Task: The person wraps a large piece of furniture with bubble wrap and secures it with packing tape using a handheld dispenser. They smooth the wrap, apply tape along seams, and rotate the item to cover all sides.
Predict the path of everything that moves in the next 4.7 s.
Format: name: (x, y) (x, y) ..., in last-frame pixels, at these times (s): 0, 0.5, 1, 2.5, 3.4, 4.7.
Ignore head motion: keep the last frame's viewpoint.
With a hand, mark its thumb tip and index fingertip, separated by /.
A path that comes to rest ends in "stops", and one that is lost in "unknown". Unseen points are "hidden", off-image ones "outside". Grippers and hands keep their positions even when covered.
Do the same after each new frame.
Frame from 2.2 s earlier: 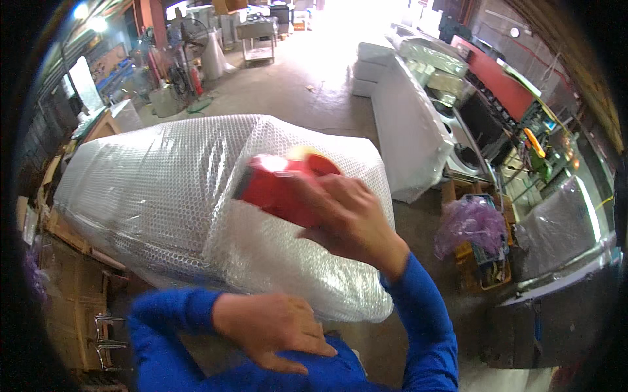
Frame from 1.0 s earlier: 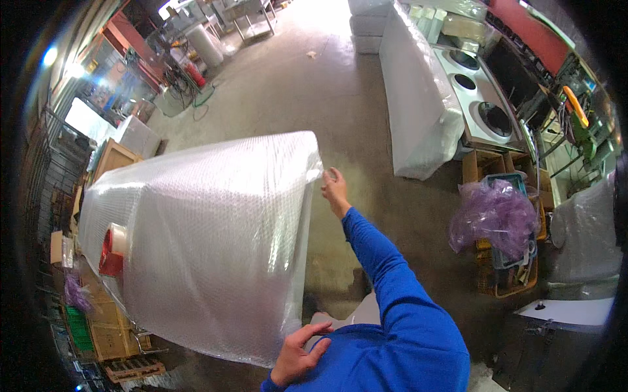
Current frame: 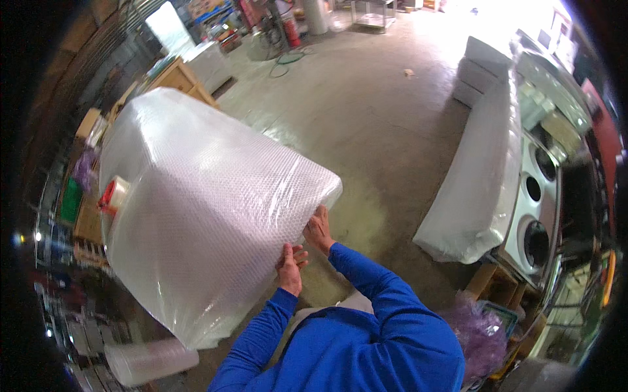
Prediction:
red tape dispenser with clear tape roll: (114, 195) (114, 195) (114, 195) (114, 195) (104, 227) (245, 355)
left hand: (287, 243)/(294, 243) (286, 248)/(291, 244) (286, 245)/(291, 242) (258, 309)/(266, 306) (191, 346)/(198, 343) (190, 317)/(192, 315)
right hand: (303, 225)/(303, 216) (295, 237)/(287, 223) (292, 232)/(286, 215) (318, 187)/(336, 180) (117, 235)/(102, 223) (255, 373)/(236, 352)

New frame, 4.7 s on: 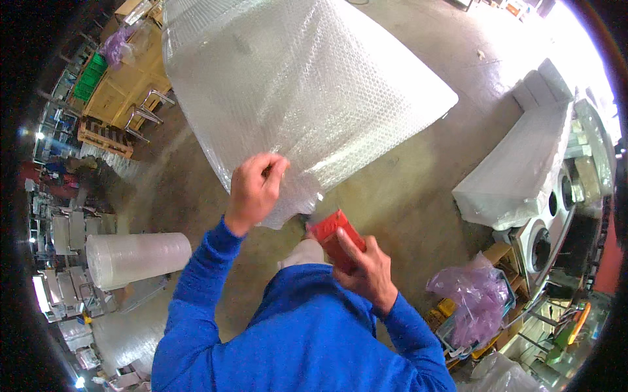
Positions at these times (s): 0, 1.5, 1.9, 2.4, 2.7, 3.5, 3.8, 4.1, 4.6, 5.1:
red tape dispenser with clear tape roll: (339, 240) (378, 232) (384, 214) (383, 191) (370, 177) (420, 180) (423, 154) (407, 161) (393, 160) (428, 182)
left hand: (285, 170)/(286, 169) (362, 200)/(362, 213) (372, 175)/(369, 179) (360, 117)/(366, 92) (354, 177)/(364, 160) (411, 153)/(404, 162) (413, 95)/(409, 91) (402, 113)/(413, 97) (371, 146)/(382, 132) (405, 158)/(394, 159)
right hand: (337, 269)/(338, 231) (373, 258)/(386, 223) (381, 240)/(392, 203) (381, 209)/(383, 183) (371, 198)/(369, 177) (418, 206)/(429, 171) (419, 179)/(429, 147) (407, 181)/(408, 153) (393, 173)/(394, 165) (424, 203)/(432, 175)

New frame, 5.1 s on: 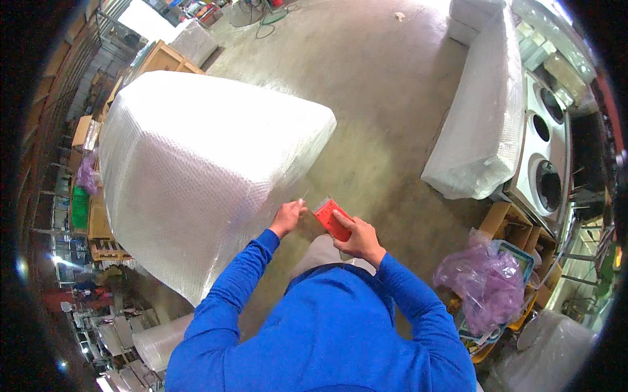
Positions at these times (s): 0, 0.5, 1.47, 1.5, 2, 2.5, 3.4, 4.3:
red tape dispenser with clear tape roll: (334, 219) (317, 210) (316, 187) (316, 188) (313, 185) (325, 204) (301, 203) (249, 272)
left hand: (305, 204)/(305, 204) (302, 183)/(303, 192) (283, 152)/(278, 132) (281, 156)/(275, 135) (284, 171)/(288, 150) (298, 203)/(302, 189) (326, 133)/(325, 130) (275, 208)/(272, 194)
right hand: (335, 242)/(332, 212) (324, 235)/(317, 202) (321, 206)/(313, 180) (322, 206)/(314, 181) (321, 202)/(312, 178) (322, 216)/(326, 198) (306, 207)/(317, 193) (255, 272)/(253, 252)

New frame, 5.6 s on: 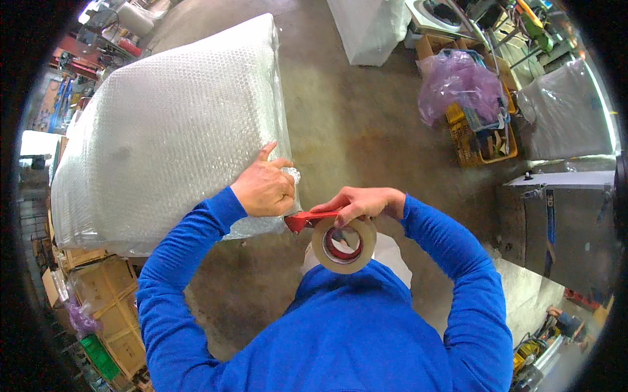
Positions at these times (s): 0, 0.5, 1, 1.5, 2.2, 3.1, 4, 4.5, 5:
red tape dispenser with clear tape roll: (334, 234) (344, 240) (363, 167) (348, 105) (318, 59) (284, 72) (324, 236) (294, 258) (350, 224)
left hand: (285, 199)/(285, 199) (280, 210)/(281, 205) (312, 148)/(320, 160) (320, 87)/(320, 98) (302, 56)/(300, 63) (265, 55)/(260, 56) (283, 198)/(276, 183) (263, 233)/(279, 215) (277, 238)/(274, 226)
right hand: (336, 229)/(311, 218) (329, 244)/(323, 233) (374, 197)/(366, 152) (359, 135)/(350, 92) (324, 79)/(321, 49) (290, 64)/(276, 64) (330, 228)/(303, 221) (293, 258)/(281, 248) (351, 240)/(346, 215)

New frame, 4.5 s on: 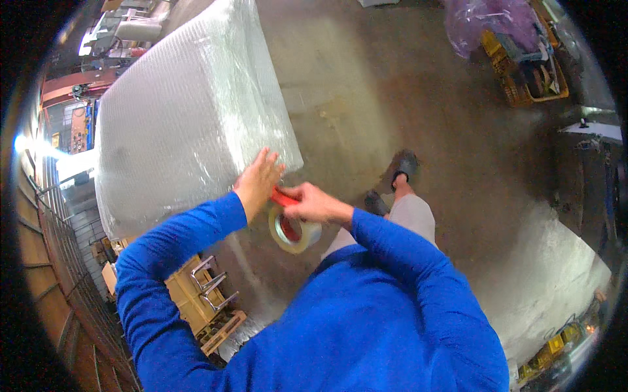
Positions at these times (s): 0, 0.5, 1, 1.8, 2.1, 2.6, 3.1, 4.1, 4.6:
red tape dispenser with clear tape roll: (291, 219) (352, 176) (339, 94) (268, 35) (268, 34) (302, 130) (321, 214) (333, 159) (266, 55)
left hand: (263, 194)/(280, 174) (272, 199)/(272, 185) (309, 87)/(318, 95) (250, 14)/(252, 10) (252, 18)/(253, 16) (259, 82)/(258, 75) (282, 187)/(286, 168) (263, 214)/(263, 206) (207, 182)/(199, 173)
right hand: (287, 219)/(280, 208) (352, 195)/(348, 166) (355, 125)/(338, 78) (270, 26)/(264, 30) (271, 24)/(265, 29) (307, 124)/(291, 124) (325, 209)/(307, 199) (338, 172)/(360, 144) (270, 56)/(290, 35)

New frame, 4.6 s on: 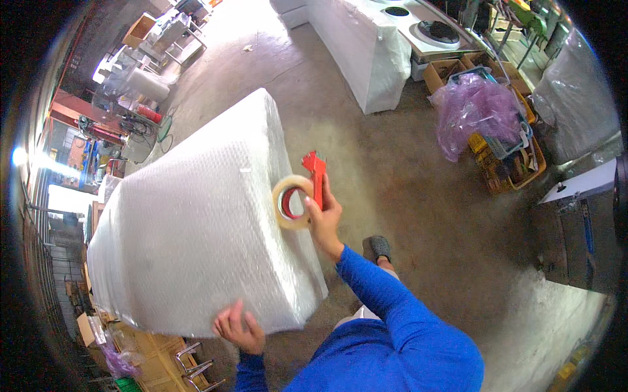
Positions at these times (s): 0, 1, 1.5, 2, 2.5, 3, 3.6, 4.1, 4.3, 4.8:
red tape dispenser with clear tape roll: (302, 193) (294, 131) (296, 118) (317, 199) (330, 338) (352, 334) (301, 206) (283, 171) (284, 169) (305, 228)
left hand: (246, 313)/(237, 303) (254, 336)/(239, 329) (251, 335)/(235, 327) (248, 339)/(232, 328) (246, 303)/(234, 292) (327, 317)/(333, 317) (274, 135)/(266, 140) (263, 126)/(261, 126) (266, 123)/(273, 116) (267, 141)/(264, 145)
right hand: (308, 197)/(325, 173) (297, 136)/(313, 125) (297, 123)/(313, 114) (322, 202)/(335, 182) (338, 343)/(343, 314) (360, 349)/(356, 330) (307, 203)/(307, 180) (286, 155)/(279, 160) (287, 152)/(281, 161) (307, 218)/(290, 210)

